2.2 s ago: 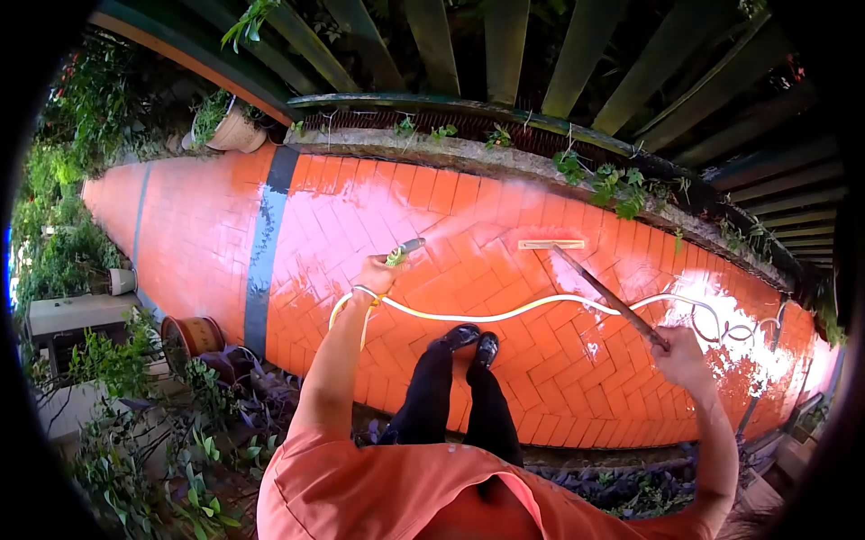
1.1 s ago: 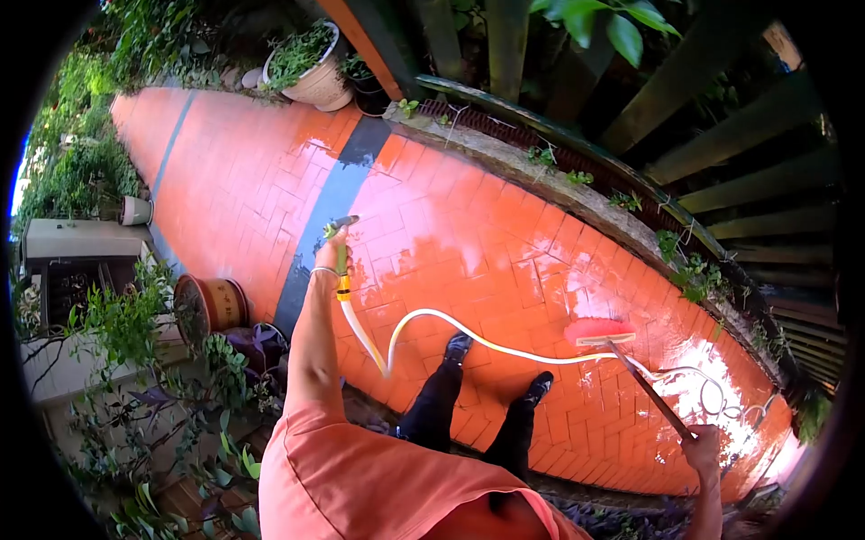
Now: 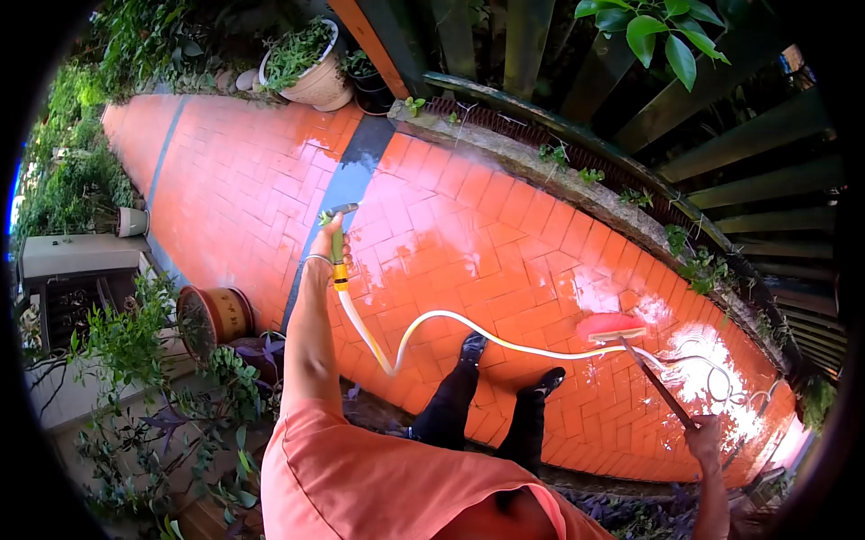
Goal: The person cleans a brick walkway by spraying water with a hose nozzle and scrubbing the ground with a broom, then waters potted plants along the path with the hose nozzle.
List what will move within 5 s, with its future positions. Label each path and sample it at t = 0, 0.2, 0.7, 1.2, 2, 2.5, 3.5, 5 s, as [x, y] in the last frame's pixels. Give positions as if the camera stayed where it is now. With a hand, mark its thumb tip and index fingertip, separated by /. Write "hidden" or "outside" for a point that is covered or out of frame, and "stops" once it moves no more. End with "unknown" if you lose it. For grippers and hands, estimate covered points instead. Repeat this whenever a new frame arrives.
green spray nozzle on white garden hose: [334, 219] [331, 220] [380, 220] [330, 228] [341, 218] [391, 226] [430, 216] [601, 255]
wooden-handled broom with pink bristles: [651, 377] [651, 376] [648, 374] [650, 379] [651, 375] [647, 370] [655, 379] [671, 416]
left hand: [339, 212]/[343, 239] [335, 211]/[340, 238] [388, 218]/[387, 242] [335, 221]/[339, 243] [346, 212]/[350, 235] [399, 228]/[394, 248] [436, 221]/[431, 241] [603, 270]/[593, 275]
right hand: [690, 429]/[691, 426] [693, 427]/[694, 420] [689, 428]/[691, 422] [689, 428]/[692, 421] [687, 428]/[689, 421] [688, 424]/[689, 417] [687, 433]/[688, 427] [667, 482]/[670, 476]

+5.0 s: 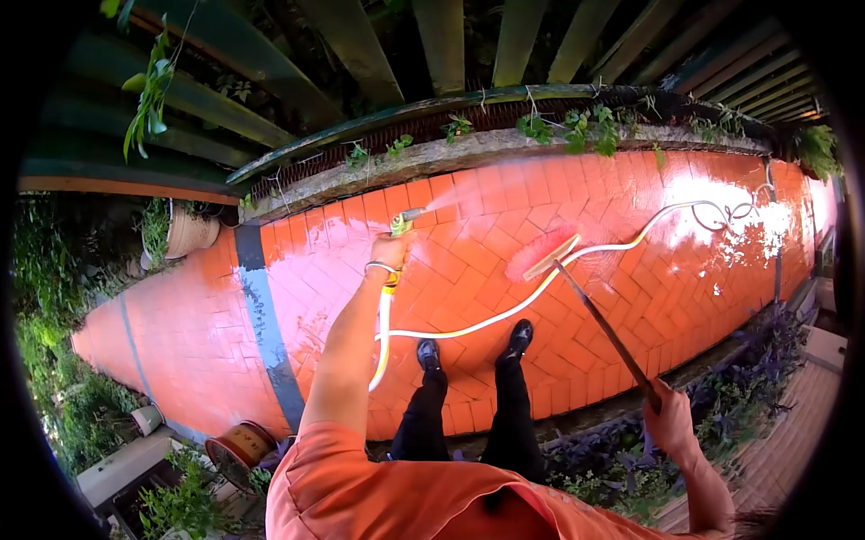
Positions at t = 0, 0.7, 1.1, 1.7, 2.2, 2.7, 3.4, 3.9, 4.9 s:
green spray nozzle on white garden hose: [401, 223] [440, 224] [457, 215] [503, 224] [523, 222] [516, 222] [436, 241] [388, 250] [367, 262]
wooden-handled broom with pink bristles: [603, 324] [631, 319] [636, 322] [634, 322] [639, 321] [634, 319] [621, 320] [597, 313] [576, 313]
left hand: [415, 233]/[407, 246] [446, 234]/[440, 251] [465, 226]/[458, 239] [505, 234]/[499, 242] [527, 227]/[517, 238] [520, 229]/[511, 239] [444, 250]/[438, 262] [398, 255]/[395, 267] [373, 273]/[374, 282]
right hand: [652, 403]/[652, 393] [670, 408]/[676, 380] [674, 407]/[679, 380] [671, 413]/[674, 387] [676, 412]/[677, 390] [673, 409]/[676, 383] [669, 404]/[672, 377] [655, 393]/[657, 369] [640, 392]/[648, 389]

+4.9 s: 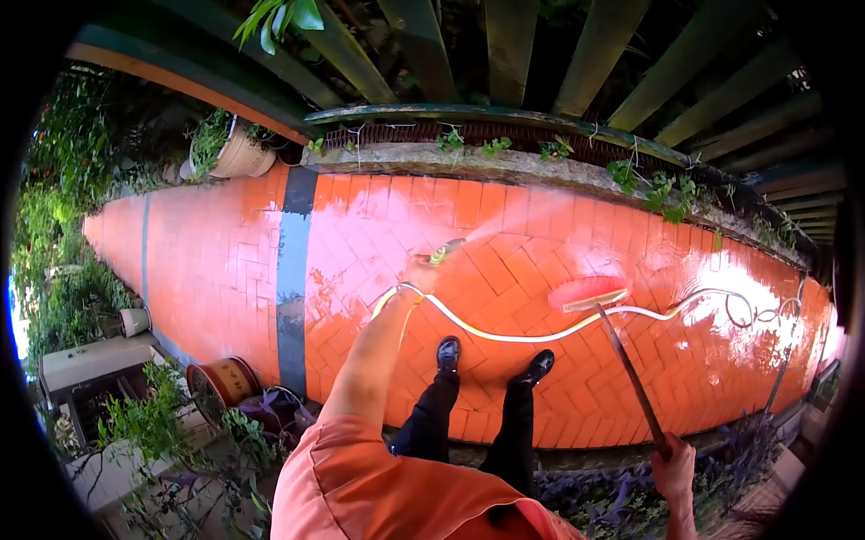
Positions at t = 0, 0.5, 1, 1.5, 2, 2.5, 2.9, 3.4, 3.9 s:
green spray nozzle on white garden hose: [442, 252] [358, 262] [387, 261] [330, 282] [525, 269] [604, 270] [640, 284] [619, 280] [662, 293]
wooden-handled broom with pink bristles: [630, 370] [632, 373] [632, 390] [627, 398] [614, 396] [710, 323] [689, 342] [681, 420] [697, 388]
left hand: [445, 266]/[442, 275] [368, 281]/[371, 281] [396, 274]/[387, 283] [345, 287]/[337, 297] [524, 285]/[514, 290] [603, 284]/[593, 288] [639, 297]/[629, 299] [619, 293]/[607, 290] [660, 305]/[650, 299]
right hand: [659, 456]/[666, 454] [655, 456]/[656, 451] [640, 481]/[646, 468] [628, 483]/[636, 464] [582, 485]/[584, 480] [671, 365]/[671, 367] [651, 407]/[653, 395] [617, 514]/[625, 503] [662, 421]/[661, 415]

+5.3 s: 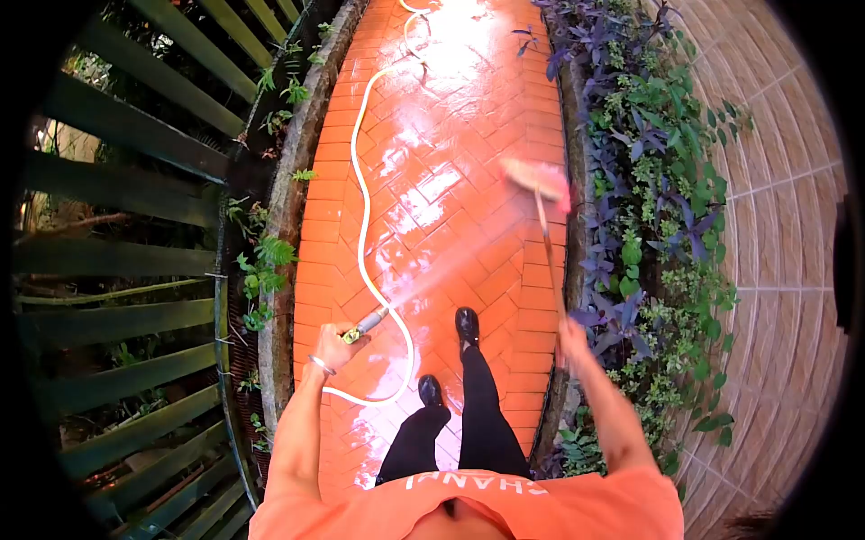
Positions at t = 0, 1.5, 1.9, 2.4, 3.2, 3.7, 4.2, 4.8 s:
green spray nozzle on white garden hose: [359, 328] [359, 360] [346, 326] [381, 286] [376, 291] [345, 355] [323, 348] [361, 295]
wooden-handled broom with pink bristles: [551, 263] [529, 398] [559, 337] [558, 189] [524, 196] [509, 432] [529, 392] [549, 270]
left hand: [363, 341]/[359, 341] [364, 371]/[356, 373] [355, 337]/[344, 346] [388, 296]/[379, 298] [382, 302]/[376, 304] [349, 366]/[340, 373] [327, 361]/[321, 370] [371, 306]/[363, 311]
right hand: [562, 319]/[557, 325] [528, 484]/[524, 482] [561, 451]/[562, 438] [573, 251]/[573, 260] [549, 281]/[548, 270] [505, 528]/[512, 516] [511, 510]/[511, 502] [557, 356]/[554, 353]

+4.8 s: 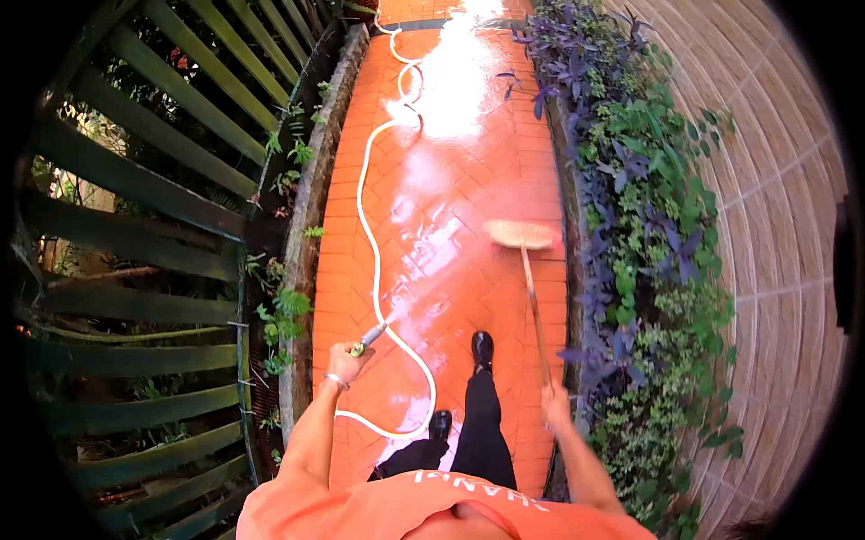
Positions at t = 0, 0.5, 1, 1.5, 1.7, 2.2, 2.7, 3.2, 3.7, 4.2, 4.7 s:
green spray nozzle on white garden hose: [364, 343] [321, 299] [282, 320] [279, 269] [279, 297] [286, 275] [282, 283] [292, 291] [296, 247] [294, 238] [291, 245]
wooden-handled broom with pink bristles: [535, 310] [530, 260] [456, 208] [382, 136] [408, 192] [385, 137] [430, 176] [435, 174] [436, 173] [435, 171] [404, 127]
left hand: [372, 352]/[366, 357] [329, 303]/[324, 313] [290, 320]/[290, 330] [284, 267]/[284, 277] [285, 295]/[285, 305] [291, 276]/[291, 286] [287, 278]/[290, 291] [298, 289]/[299, 301] [301, 247]/[300, 257] [300, 237]/[298, 250] [296, 247]/[295, 258]
right hand: [547, 389]/[545, 387] [575, 361]/[576, 340] [522, 290]/[518, 266] [414, 168]/[415, 171] [464, 242]/[463, 227] [417, 175]/[422, 170] [481, 216]/[484, 209] [491, 216]/[487, 209] [492, 214]/[488, 208] [489, 213]/[487, 203] [441, 163]/[442, 157]

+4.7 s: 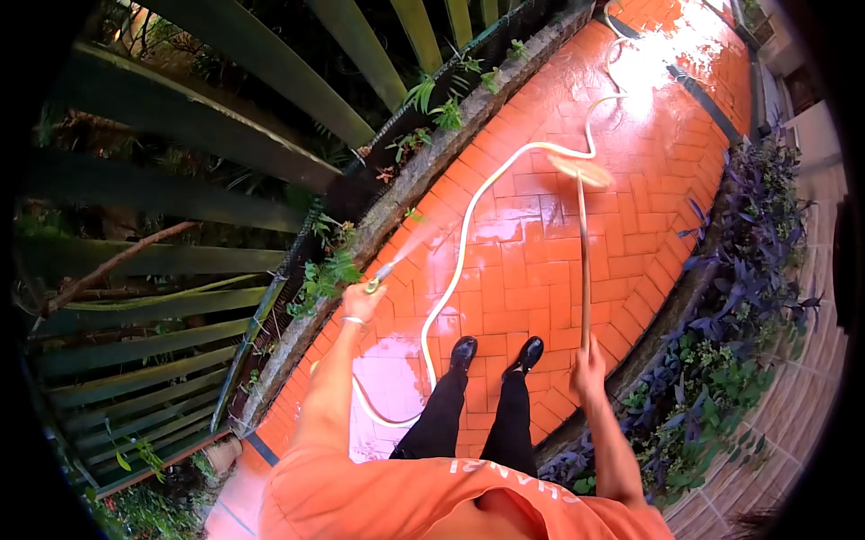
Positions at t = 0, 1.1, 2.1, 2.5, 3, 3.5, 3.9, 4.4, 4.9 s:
green spray nozzle on white garden hose: [377, 279] [392, 307] [430, 288] [540, 292] [542, 266] [571, 240] [591, 212] [584, 161] [587, 153]
wooden-handled broom with pink bristles: [585, 256] [530, 297] [597, 412] [666, 341] [638, 390] [699, 324] [657, 350] [696, 279] [719, 230]
left hand: [382, 287]/[374, 299] [398, 313]/[390, 316] [435, 301]/[423, 304] [542, 304]/[534, 303] [545, 281]/[535, 282] [575, 253]/[564, 256] [593, 227]/[583, 227] [590, 172]/[579, 174] [593, 165]/[588, 168]
right hand: [581, 351]/[588, 332] [534, 393]/[545, 375] [558, 518]/[571, 506] [648, 402]/[652, 391] [612, 481]/[615, 469] [673, 406]/[677, 393] [635, 442]/[636, 432] [672, 375]/[679, 362] [715, 274]/[712, 273]

